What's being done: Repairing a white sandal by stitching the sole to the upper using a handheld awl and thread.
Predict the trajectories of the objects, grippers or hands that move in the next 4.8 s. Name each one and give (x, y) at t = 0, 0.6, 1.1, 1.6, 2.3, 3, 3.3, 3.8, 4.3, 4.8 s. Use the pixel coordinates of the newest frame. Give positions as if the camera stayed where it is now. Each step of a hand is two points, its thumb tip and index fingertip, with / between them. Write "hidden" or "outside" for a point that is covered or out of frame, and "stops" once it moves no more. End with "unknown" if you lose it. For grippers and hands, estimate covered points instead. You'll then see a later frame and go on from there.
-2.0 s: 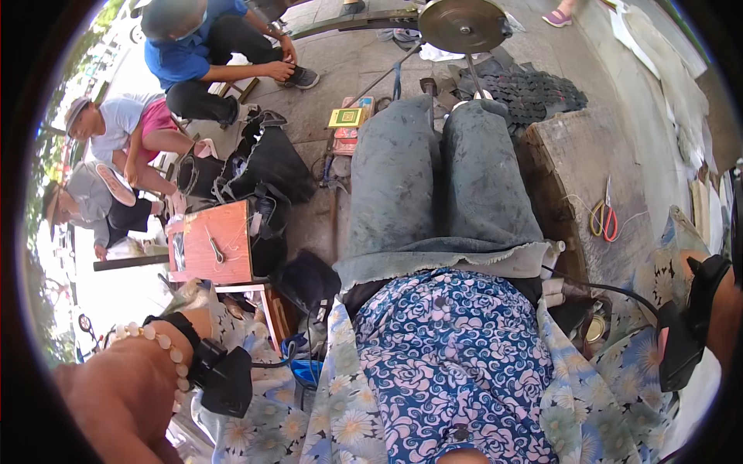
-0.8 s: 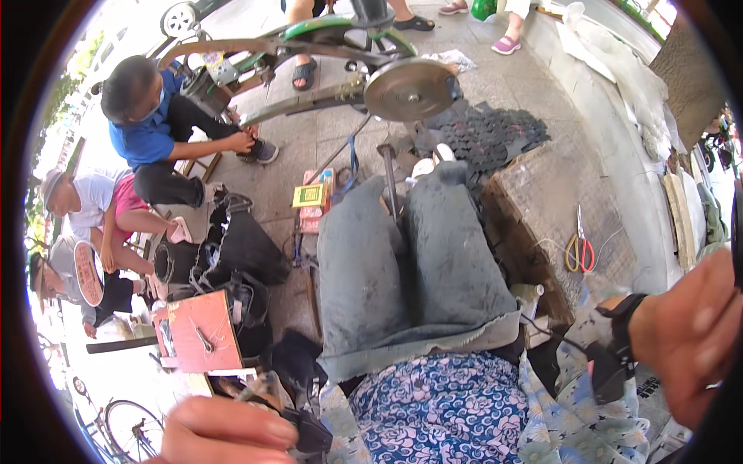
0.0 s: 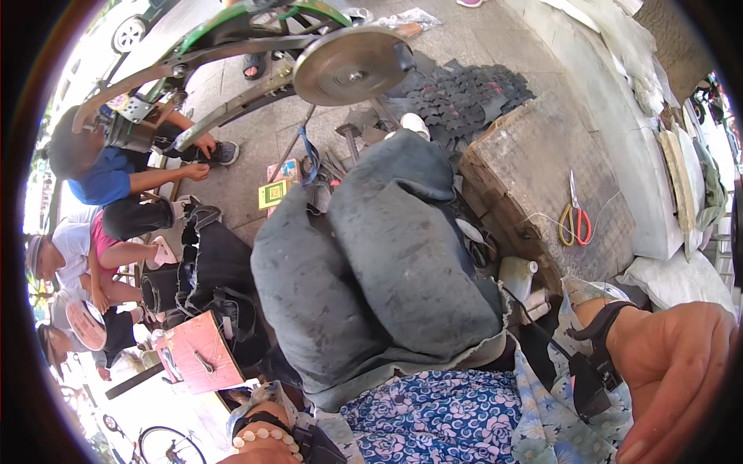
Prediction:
white sandal with tan sole: (391, 136) (391, 136) (393, 162) (385, 162) (409, 202) (466, 105) (440, 106) stops
white sandal with tan sole: (414, 125) (414, 125) (414, 125) (414, 125) (414, 125) (414, 125) (414, 125) (379, 177) (331, 240) (310, 343)
right hand: (504, 296)/(488, 246) (392, 244)/(386, 250) (398, 208)/(392, 197) (401, 163)/(391, 162) (421, 210)/(418, 210) (464, 119)/(463, 110) (406, 196)/(403, 182) (402, 167)/(399, 170) (386, 258)/(364, 240) (337, 353)/(325, 337)

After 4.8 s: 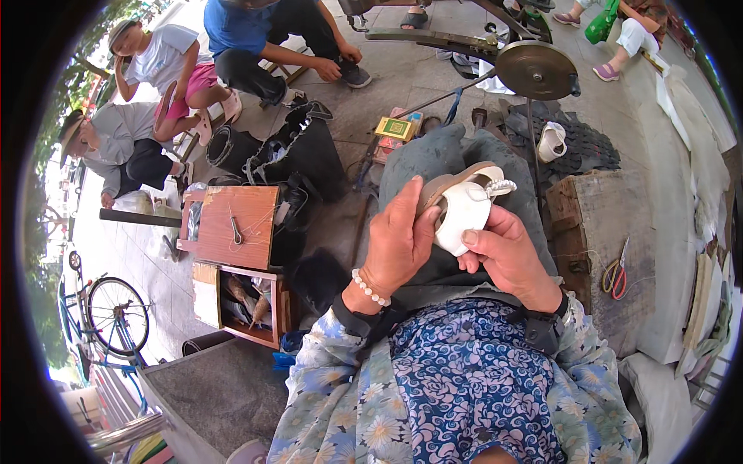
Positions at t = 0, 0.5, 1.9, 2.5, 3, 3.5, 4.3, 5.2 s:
white sandal with tan sole: (462, 206) (443, 269) (500, 183) (526, 202) hidden hidden (524, 168) (576, 202)
clear plastic bag: hidden hidden (250, 151) (282, 149) (290, 158) (297, 167) (269, 149) (349, 225)
left hand: (431, 209)/(419, 175) (426, 249)/(431, 219) (476, 286)/(484, 266) (283, 160)/(275, 151) (295, 177)/(295, 179) (297, 182)/(298, 183) (254, 178)/(248, 172) (342, 244)/(344, 236)
right hand: (466, 232)/(456, 219) (461, 260)/(454, 226) (508, 222)/(492, 188) (536, 246)/(528, 209) unknown

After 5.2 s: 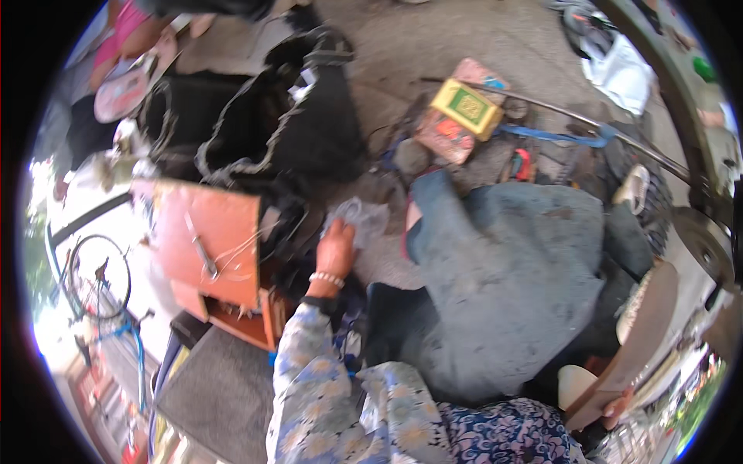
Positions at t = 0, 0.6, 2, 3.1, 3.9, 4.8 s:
white sandal with tan sole: (621, 348) (616, 321) (624, 290) (617, 301) (631, 316) (635, 316)
clear plastic bag: (358, 220) (337, 224) stops
frayed black tool bag: (296, 122) (296, 122) (274, 117) (305, 122) stops
left hand: (347, 245)/(349, 235) (349, 266)/(333, 236) (354, 188)/(347, 159) (288, 107)/(301, 93) (318, 100)/(321, 90) (334, 107)/(333, 100)
right hand: (604, 408)/(612, 368) (608, 343)/(607, 317) (622, 345)/(621, 308) (614, 345)/(614, 314) (628, 331)/(622, 298) (640, 332)/(628, 294)

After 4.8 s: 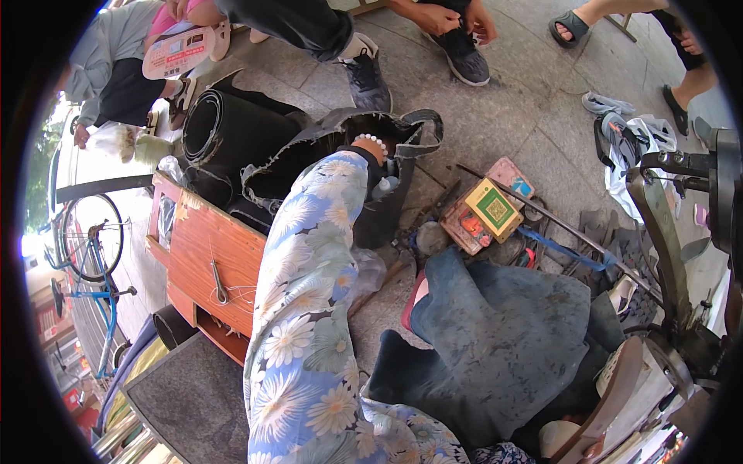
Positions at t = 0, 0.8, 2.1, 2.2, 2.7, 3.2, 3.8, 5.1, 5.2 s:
white sandal with tan sole: (601, 404) (542, 442) (568, 432) (567, 433) (572, 438) (571, 436) (571, 429) (534, 435) (541, 438)
small metal blade tool with red cloth loop: hidden hidden outside outside (471, 431) (460, 435) (493, 448) (486, 449) (487, 451)
left hand: (374, 164)/(375, 156) (248, 262)/(269, 264) unknown
right hand: (603, 418)/(599, 385) outside/(541, 428) (566, 450)/(571, 426) (567, 451)/(572, 426) (567, 458)/(573, 433) (563, 457)/(575, 432) (566, 452)/(578, 423) (514, 455)/(534, 422) (518, 457)/(539, 425)

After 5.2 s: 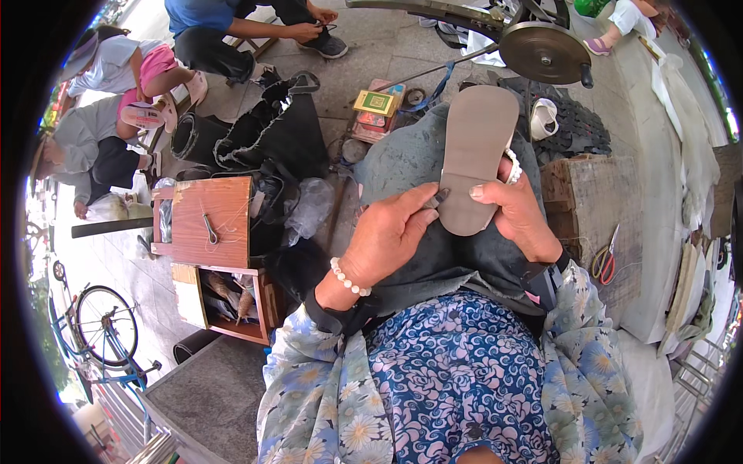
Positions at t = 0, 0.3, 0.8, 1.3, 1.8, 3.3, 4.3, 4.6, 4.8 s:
white sandal with tan sole: (477, 160) (478, 164) (473, 164) (473, 163) (466, 135) (459, 136) stops
small metal blade tool with red cloth loop: (437, 200) (443, 196) (431, 183) (433, 179) (431, 149) (428, 160) (423, 166) stops
left hand: (426, 213)/(431, 186) (430, 214)/(436, 189) (417, 191)/(422, 178) (421, 189)/(423, 178) (421, 157)/(420, 150) (422, 170)/(411, 170) (417, 170)/(410, 171) (418, 176)/(410, 175) (419, 178)/(411, 177)
right hand: (477, 192)/(466, 155) (471, 192)/(467, 161) (470, 188)/(462, 159) (468, 187)/(458, 157) (468, 151)/(456, 131) (449, 161)/(443, 143) stops

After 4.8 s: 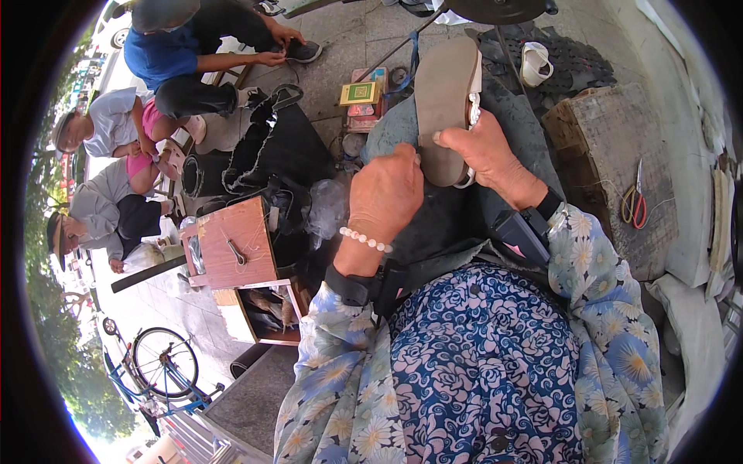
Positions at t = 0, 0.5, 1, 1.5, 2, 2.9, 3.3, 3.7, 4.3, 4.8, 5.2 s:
small metal blade tool with red cloth loop: (419, 151) hidden hidden hidden (417, 182) (412, 134) (415, 137) (421, 140) (416, 154) (411, 134) (410, 136)
left hand: (415, 162)/(406, 163) (416, 170)/(407, 174) (416, 172)/(408, 178) (413, 176)/(407, 183) (411, 188)/(407, 197) (405, 141)/(403, 141) (409, 144)/(402, 148) (416, 153)/(407, 155) (410, 162)/(403, 165) (404, 143)/(402, 141) (406, 144)/(399, 146)

